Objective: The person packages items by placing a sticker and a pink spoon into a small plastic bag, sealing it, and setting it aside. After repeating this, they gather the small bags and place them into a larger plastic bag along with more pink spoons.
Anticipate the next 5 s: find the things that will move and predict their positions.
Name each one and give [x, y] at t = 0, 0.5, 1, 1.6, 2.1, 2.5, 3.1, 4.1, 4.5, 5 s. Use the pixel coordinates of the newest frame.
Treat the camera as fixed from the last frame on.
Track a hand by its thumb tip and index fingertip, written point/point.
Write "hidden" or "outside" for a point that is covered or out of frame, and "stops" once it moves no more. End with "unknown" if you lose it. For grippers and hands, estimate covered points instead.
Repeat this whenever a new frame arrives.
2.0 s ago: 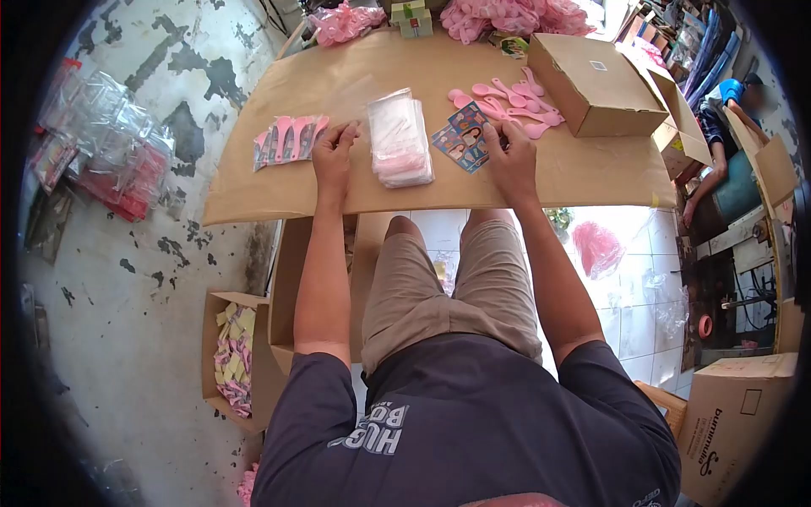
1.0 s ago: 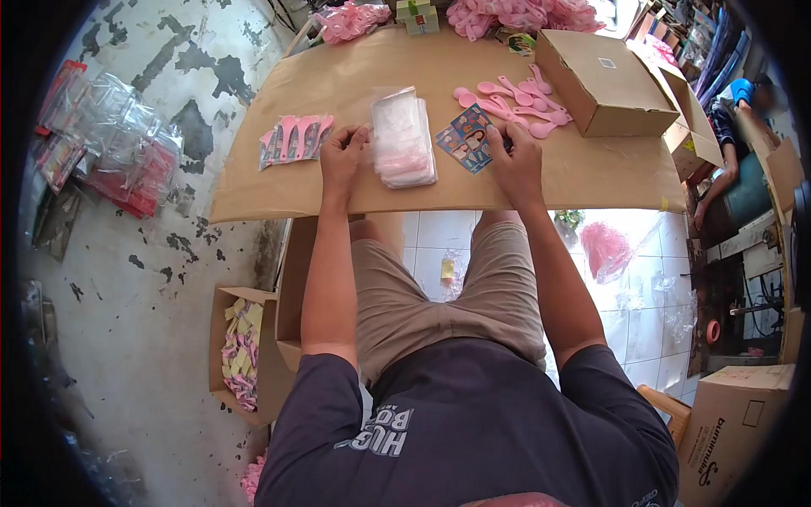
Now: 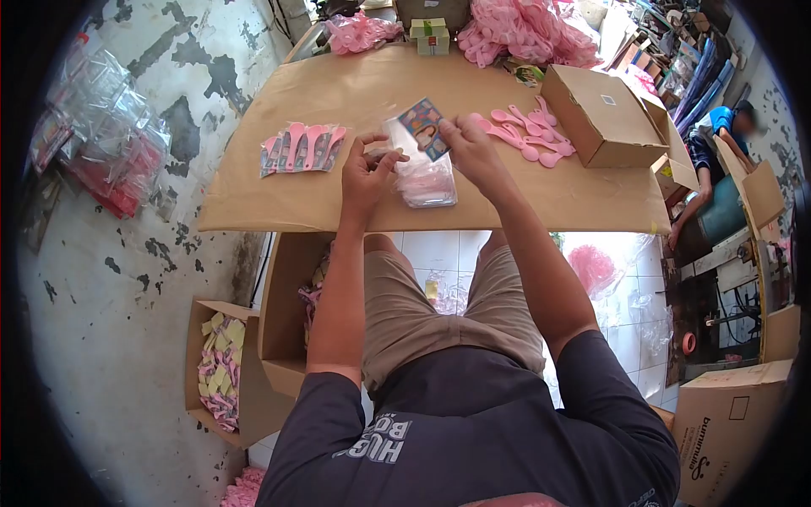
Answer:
small clear plastic bag: [384, 150] [328, 163] [371, 173] [442, 209] [488, 238] [472, 239] [441, 235] [366, 239] [374, 220] [446, 232]
blue picture sticker: [426, 128] [426, 150] [473, 199] [470, 230] [470, 219] [464, 236] [435, 229] [360, 237] [365, 219] [442, 232]
pink plastic spoon: hidden [499, 132] [499, 132] [499, 132] [499, 132] [499, 132] [499, 132] [495, 134] [449, 254] [444, 225]
left hand: [396, 148]/[385, 135] [347, 146]/[348, 142] [392, 169]/[390, 163] [454, 202]/[456, 188] [488, 226]/[488, 211] [463, 211]/[444, 172] [444, 205]/[444, 180] [338, 212]/[346, 194] [338, 203]/[350, 179] [421, 203]/[444, 186]
right hand: [441, 120]/[439, 133] [444, 140]/[449, 150] [490, 200]/[486, 204] [485, 230]/[482, 231] [501, 228]/[501, 229] [483, 243]/[481, 242] [475, 248]/[492, 233] [510, 146]/[515, 139] [473, 269]/[468, 263] [477, 258]/[485, 240]

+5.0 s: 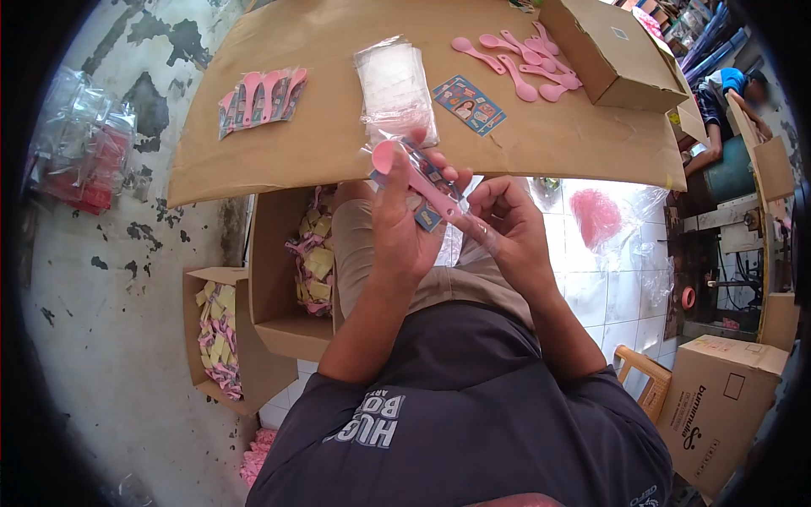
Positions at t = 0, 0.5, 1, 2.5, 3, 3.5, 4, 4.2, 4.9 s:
small clear plastic bag: [421, 185] [411, 185] [431, 212] [461, 235] [454, 224] [461, 220] [459, 232] [460, 231] [458, 216]
blue picture sticker: [416, 185] [406, 183] [428, 203] [458, 239] [454, 224] [462, 220] [459, 232] [460, 231] [458, 216]
left hand: [385, 151]/[417, 126] [392, 154]/[414, 133] [412, 162]/[452, 154] [464, 226]/[463, 175] [452, 197]/[453, 178] [441, 197]/[444, 178] [425, 205]/[427, 200] [436, 205]/[428, 185] [443, 216]/[448, 193]
right hand: [462, 216]/[472, 193] [456, 229]/[464, 201] [460, 217]/[433, 201] [518, 160]/[520, 149] [549, 194]/[536, 195] [495, 193]/[487, 183] [505, 206]/[496, 210] [483, 205]/[484, 193] [485, 213]/[483, 202]

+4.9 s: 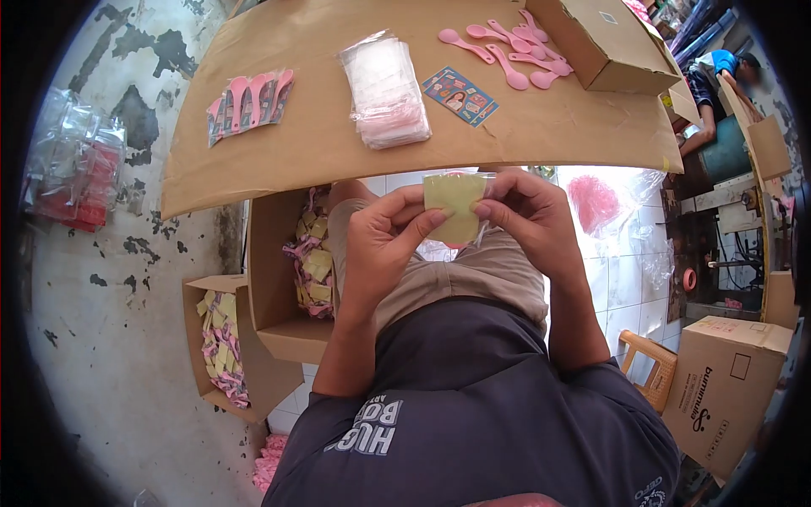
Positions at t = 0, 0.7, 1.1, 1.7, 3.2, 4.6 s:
small clear plastic bag: [455, 209] [265, 115] stops
blue picture sticker: [455, 209] [266, 115] stops
small clear plastic bag: hidden hidden [382, 84] [377, 83] [383, 115] [412, 135]
blue picture sticker: [460, 96] [460, 96] [460, 96] [460, 96] [462, 119] [454, 147]
left hand: [439, 210]/[443, 187] [257, 151]/[257, 109] [270, 157]/[262, 134] [349, 79]/[338, 95] [391, 114]/[389, 95] [456, 160]/[461, 154]
right hand: [482, 205]/[479, 193] [602, 300]/[587, 291] [563, 275]/[571, 262] [494, 212]/[480, 190] [478, 121]/[470, 127] [490, 152]/[489, 147]

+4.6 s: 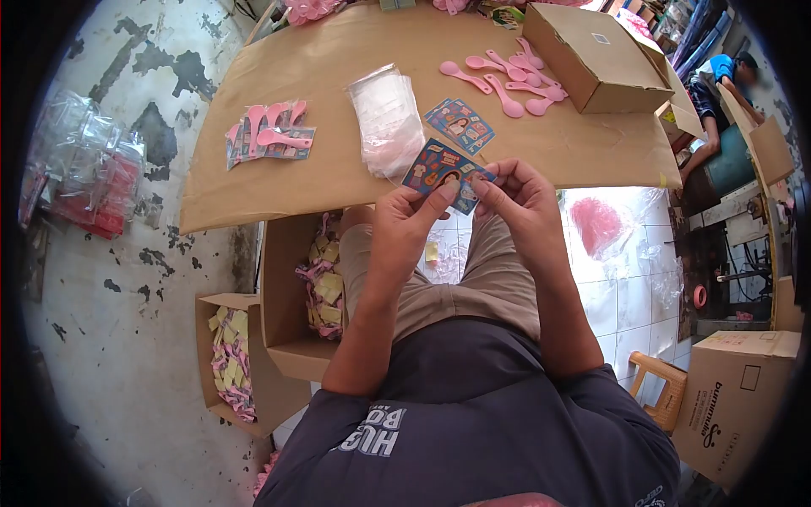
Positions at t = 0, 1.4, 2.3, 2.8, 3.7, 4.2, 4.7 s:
small clear plastic bag: [412, 165] [431, 184] [433, 212] [425, 202] [343, 215] [334, 205] [364, 197]
blue picture sticker: [447, 176] [435, 174] [430, 209] [417, 197] [340, 214] [326, 206] [358, 197]
pink plastic spoon: [504, 95] [504, 95] [504, 95] [504, 95] [479, 159] [463, 200] [431, 217]
left hand: [449, 188]/[455, 182] [435, 175]/[453, 167] [397, 172]/[381, 123] [416, 172]/[423, 142] [307, 194]/[328, 168] [286, 195]/[302, 167] [321, 181]/[340, 151]
right hand: [480, 179]/[480, 174] [482, 191]/[465, 181] [451, 217]/[442, 210] [454, 216]/[470, 204] [498, 75]/[486, 57] [502, 193]/[509, 188] [480, 219]/[478, 211]

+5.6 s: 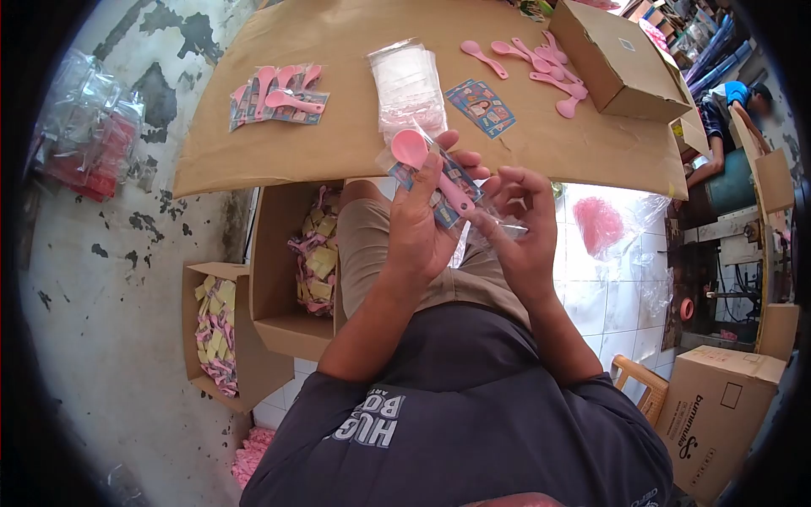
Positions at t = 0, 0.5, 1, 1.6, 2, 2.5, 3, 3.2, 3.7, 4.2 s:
small clear plastic bag: [441, 185] [434, 184] [488, 199] [476, 230] [481, 231] [465, 215] [473, 212] [470, 220] [474, 235] [483, 210]
blue picture sticker: [432, 181] [433, 184] [488, 199] [476, 233] [478, 240] [465, 215] [472, 213] [470, 221] [474, 235] [483, 211]
pink plastic spoon: [431, 171] [432, 174] [504, 165] hidden hidden hidden hidden hidden hidden [482, 177]
left hand: [425, 152]/[449, 133] [414, 143]/[458, 134] [435, 163]/[459, 140] [489, 210]/[482, 148] [491, 224]/[488, 159] [473, 186]/[476, 172] [459, 188]/[464, 167] [449, 192]/[457, 176] [444, 197]/[448, 189] [470, 215]/[472, 172]
right hand: [473, 213]/[501, 176] [501, 201]/[498, 170] [498, 197]/[505, 165] [510, 171]/[516, 150] [513, 164]/[515, 151] [609, 171]/[605, 174] [501, 187]/[495, 179] [500, 186]/[492, 180] [513, 191]/[502, 195] [501, 193]/[521, 148]

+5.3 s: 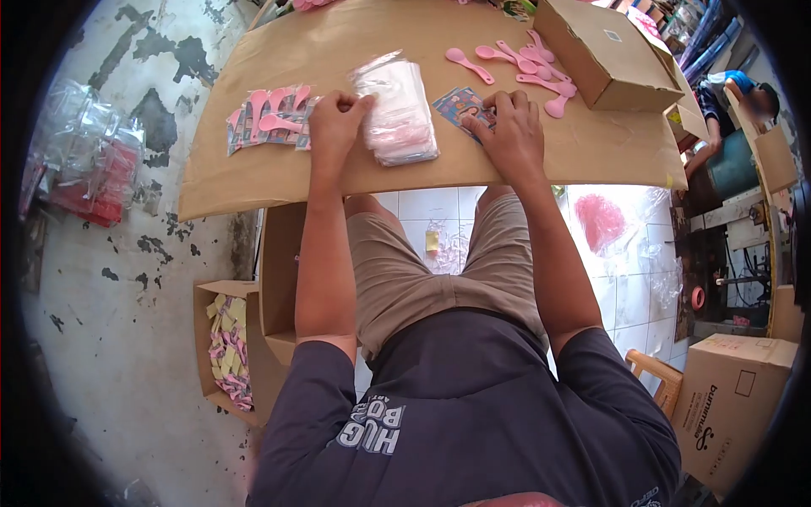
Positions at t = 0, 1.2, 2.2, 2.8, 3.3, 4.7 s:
small clear plastic bag: [387, 95] [357, 135] [408, 149] [399, 159] [416, 154] [385, 196]
blue picture sticker: [468, 112] [478, 101] [478, 145] [470, 170] [458, 172] [374, 191]
left hand: [374, 93]/[357, 103] [361, 127]/[362, 121] [422, 146]/[433, 131] [411, 147]/[415, 133] [441, 156]/[443, 141] [351, 157]/[370, 132]
right hand: [468, 118]/[493, 103] [482, 104]/[499, 104] [491, 143]/[479, 142] [483, 179]/[477, 179] [490, 182]/[488, 174] [480, 206]/[486, 201]

